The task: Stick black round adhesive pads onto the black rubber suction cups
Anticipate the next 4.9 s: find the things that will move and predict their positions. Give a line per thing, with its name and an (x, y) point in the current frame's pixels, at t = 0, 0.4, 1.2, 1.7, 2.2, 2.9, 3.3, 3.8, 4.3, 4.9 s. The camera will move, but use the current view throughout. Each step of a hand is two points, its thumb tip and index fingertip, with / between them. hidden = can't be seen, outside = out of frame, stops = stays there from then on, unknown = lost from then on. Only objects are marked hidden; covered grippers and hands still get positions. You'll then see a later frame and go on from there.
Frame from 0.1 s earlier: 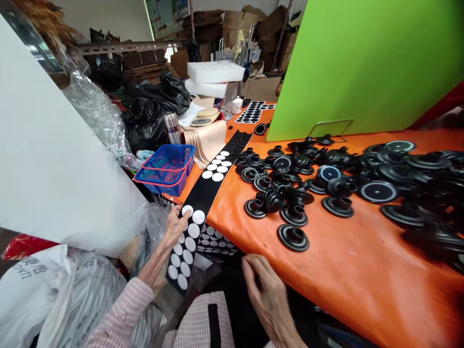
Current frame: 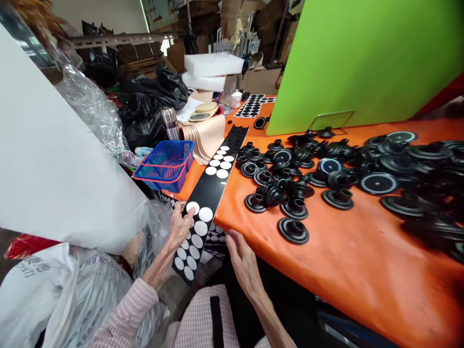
long black strip of round adhesive pads: (209, 195) (202, 209) (179, 224) (206, 201) (209, 201) (214, 200) (222, 194) stops
black rubber suction cup: (256, 202) (256, 202) (256, 202) (256, 202) (256, 202) (256, 202) (256, 202) (244, 208) (246, 231) (249, 234)
black round adhesive pad: hidden hidden hidden hidden hidden hidden (260, 244) (263, 241) (259, 236) (254, 231)
left hand: (195, 209)/(189, 208) (189, 224)/(185, 222) (165, 227)/(170, 227) (200, 215)/(201, 214) (208, 204)/(210, 205) (211, 201)/(205, 199) (245, 201)/(242, 192) (246, 195)/(248, 198) (256, 232)/(256, 219) (255, 237)/(257, 221)
right hand: (226, 239)/(224, 238) (207, 243)/(208, 250) (186, 235)/(189, 243) (209, 230)/(212, 224) (214, 219)/(216, 202) (235, 232)/(227, 230) (258, 241)/(253, 242) (272, 239)/(275, 236) unknown

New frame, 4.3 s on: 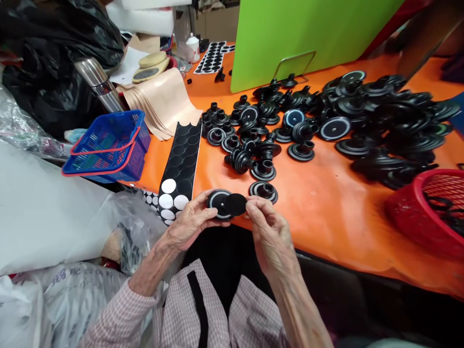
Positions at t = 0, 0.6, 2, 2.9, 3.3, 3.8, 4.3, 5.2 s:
black rubber suction cup: (220, 204) (222, 207) (216, 208) (211, 208) (213, 208) (216, 209) (215, 210) (210, 210)
black round adhesive pad: (228, 212) (223, 208) (216, 208) (222, 208) (223, 208) (218, 211) (216, 211) (211, 211)
left hand: (224, 209)/(224, 192) (223, 215)/(225, 194) (207, 203)/(218, 197) (206, 201)/(219, 199) (211, 199)/(219, 197) (210, 209)/(218, 199) (211, 210)/(220, 199) (212, 208)/(213, 198)

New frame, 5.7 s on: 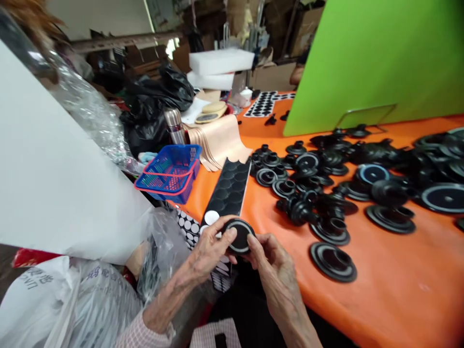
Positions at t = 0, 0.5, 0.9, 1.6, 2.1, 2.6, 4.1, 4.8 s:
long black strip of round adhesive pads: (225, 205) (225, 205) (225, 205) (219, 219) (218, 220) (242, 196) (256, 213) (252, 220)
blue plastic basket with red handles: (170, 173) (166, 172) (191, 164) (202, 159) (205, 158) (205, 158) (210, 161) (210, 161)
black rubber suction cup: (238, 236) (179, 161) hidden hidden hidden hidden hidden hidden
black rubber suction cup: (333, 262) (333, 262) (333, 262) (333, 262) (333, 262) (333, 262) (333, 262) (344, 264)
left hand: (240, 227)/(241, 218) (187, 172)/(187, 167) (204, 183)/(206, 180) (206, 171)/(212, 160) (210, 174)/(215, 165) (214, 182)/(216, 170) (271, 240)/(261, 245) (349, 263)/(353, 254)

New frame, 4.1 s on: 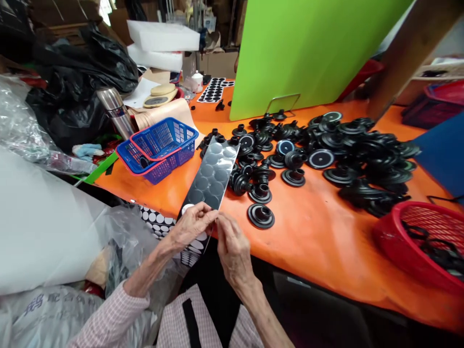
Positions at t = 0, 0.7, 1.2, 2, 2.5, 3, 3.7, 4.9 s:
long black strip of round adhesive pads: (206, 191) (204, 198) (204, 198) (204, 198) (204, 198) (204, 198) (204, 198) (198, 198)
black rubber suction cup: (261, 216) (266, 215) (256, 230) (253, 241) (248, 240) (240, 238) (152, 133) hidden
black round adhesive pad: hidden (294, 247) (278, 244) (253, 242) (248, 241) (241, 239) (151, 131) hidden
left hand: (216, 211)/(211, 218) (268, 214)/(271, 207) (257, 232)/(258, 223) (253, 249)/(255, 228) (251, 241)/(247, 229) (243, 238)/(239, 226) (148, 138)/(147, 135) (188, 212)/(188, 213)
right hand: (222, 224)/(213, 214) (307, 253)/(300, 251) (292, 248)/(288, 250) (268, 243)/(261, 249) (261, 244)/(259, 249) (250, 241)/(245, 244) (183, 138)/(183, 140) (197, 210)/(194, 205)

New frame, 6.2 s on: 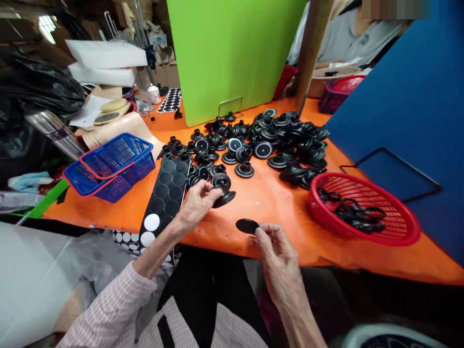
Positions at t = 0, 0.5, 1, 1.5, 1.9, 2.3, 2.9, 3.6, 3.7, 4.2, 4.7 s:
long black strip of round adhesive pads: (163, 201) (163, 201) (163, 201) (163, 201) (163, 201) (163, 201) (163, 201) (154, 211) (153, 211) (151, 210) (149, 209)
black rubber suction cup: (223, 198) (196, 218) (198, 228) (198, 228) (198, 229) (195, 228) (146, 182) (120, 165) (120, 165) (120, 165) hidden
black round adhesive pad: (247, 226) (214, 228) (197, 230) (196, 230) (195, 230) (191, 230) (135, 182) hidden hidden hidden hidden
left hand: (221, 190)/(217, 194) (194, 213)/(196, 213) (194, 237)/(197, 218) (196, 238)/(198, 220) (194, 236)/(197, 220) (192, 230)/(192, 220) (132, 175)/(138, 164) (147, 217)/(151, 219) (147, 216)/(151, 217) (157, 213)/(153, 222) (202, 194)/(200, 181)
right hand: (257, 229)/(257, 232) (221, 228)/(227, 221) (209, 225)/(208, 233) (206, 226)/(205, 233) (205, 226)/(205, 233) (202, 229)/(202, 234) (137, 171)/(149, 180) (152, 215)/(157, 206) (150, 214)/(156, 205) (169, 219)/(164, 219) (228, 209)/(229, 215)

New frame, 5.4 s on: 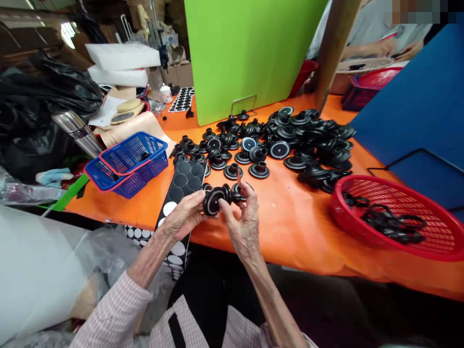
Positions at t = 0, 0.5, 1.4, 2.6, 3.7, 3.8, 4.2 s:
long black strip of round adhesive pads: (180, 201) (180, 201) (180, 201) (180, 201) (169, 213) stops
black rubber suction cup: (213, 201) (199, 214) (202, 230) (197, 231) (109, 172) stops
black rubber suction cup: (236, 193) (224, 222) stops
black rubber suction cup: (225, 195) (203, 193) hidden hidden hidden hidden hidden
black round adhesive pad: (239, 176) (229, 207) (203, 231) (199, 232) hidden hidden hidden
left hand: (210, 193)/(215, 196) (198, 214)/(201, 207) (199, 238)/(202, 218) (198, 233)/(199, 221) (154, 237)/(145, 240) unknown
right hand: (222, 201)/(237, 184) (236, 208)/(238, 210) (213, 230)/(212, 236) (210, 231)/(210, 237) (156, 194)/(162, 191) (182, 220)/(193, 208) (169, 234)/(172, 218)

